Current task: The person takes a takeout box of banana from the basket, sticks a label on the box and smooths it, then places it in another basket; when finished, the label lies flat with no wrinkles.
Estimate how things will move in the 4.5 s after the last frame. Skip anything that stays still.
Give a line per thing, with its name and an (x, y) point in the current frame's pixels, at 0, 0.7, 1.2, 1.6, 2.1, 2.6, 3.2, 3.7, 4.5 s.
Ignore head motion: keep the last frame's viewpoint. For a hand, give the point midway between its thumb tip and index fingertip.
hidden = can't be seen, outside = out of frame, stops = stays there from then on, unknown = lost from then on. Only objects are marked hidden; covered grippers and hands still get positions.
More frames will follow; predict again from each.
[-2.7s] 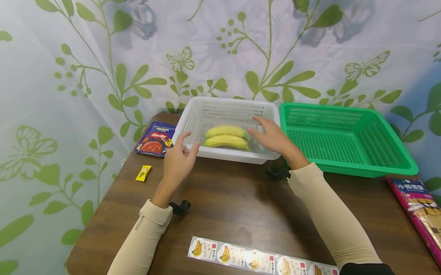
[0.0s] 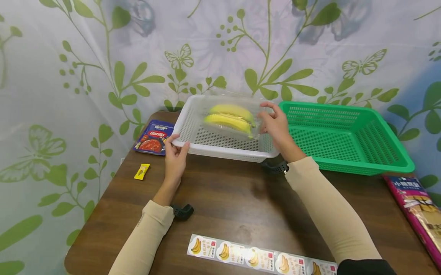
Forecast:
clear plastic takeout box of bananas: (229, 118) (243, 116) (254, 131) (266, 151) (275, 181) (278, 196) stops
right hand: (263, 109) (283, 109) (298, 122) (311, 143) (323, 172) (320, 187) (317, 191) (315, 191) (320, 190)

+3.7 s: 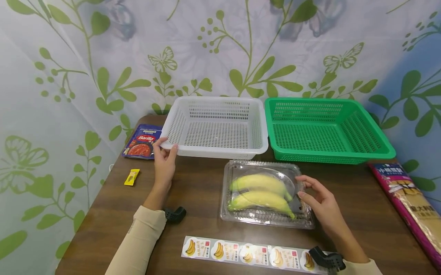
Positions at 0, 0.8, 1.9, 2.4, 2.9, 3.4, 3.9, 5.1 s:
left hand: (173, 141) (164, 142) (198, 224) (201, 242) (203, 250) (203, 250) (201, 245) (197, 244)

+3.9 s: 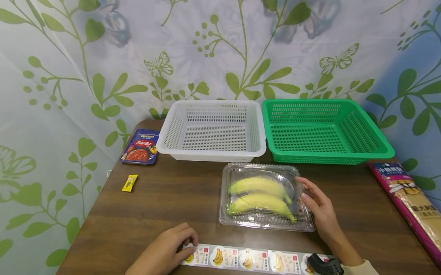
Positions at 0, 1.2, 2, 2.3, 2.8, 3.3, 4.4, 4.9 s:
white banana label sticker: (196, 254) (196, 255) (189, 247) (189, 245) (200, 234) (216, 231) (255, 209) (263, 198)
left hand: (199, 250) (196, 249) (183, 246) (184, 242) (197, 234) (212, 229) (252, 205) (261, 194)

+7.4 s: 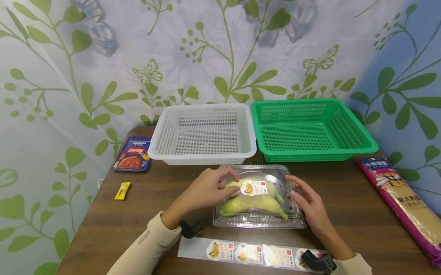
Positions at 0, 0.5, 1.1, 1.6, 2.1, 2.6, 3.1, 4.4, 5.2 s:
clear plastic takeout box of bananas: (257, 196) (257, 196) (257, 196) (258, 196) (258, 197) (257, 197) (257, 197) (273, 192) (298, 167)
white banana label sticker: (254, 188) (254, 188) (254, 187) (255, 187) (254, 187) (254, 188) (254, 188) (267, 182) (295, 156)
left hand: (242, 187) (225, 184) (226, 192) (227, 192) (228, 192) (227, 193) (226, 193) (234, 187) (260, 160)
right hand: (293, 185) (298, 181) (320, 171) (348, 165) (374, 156) (380, 146) stops

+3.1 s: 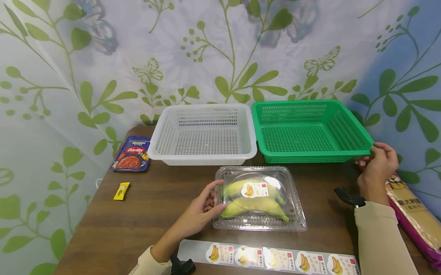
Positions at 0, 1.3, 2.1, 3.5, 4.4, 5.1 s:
clear plastic takeout box of bananas: (258, 199) (274, 194) (300, 169) (305, 125) (300, 132) (301, 133)
white banana label sticker: (255, 189) (269, 183) (297, 158) (301, 115) (302, 125) (301, 125)
left hand: (227, 194) (235, 188) (262, 161) (278, 115) (286, 121) (286, 122)

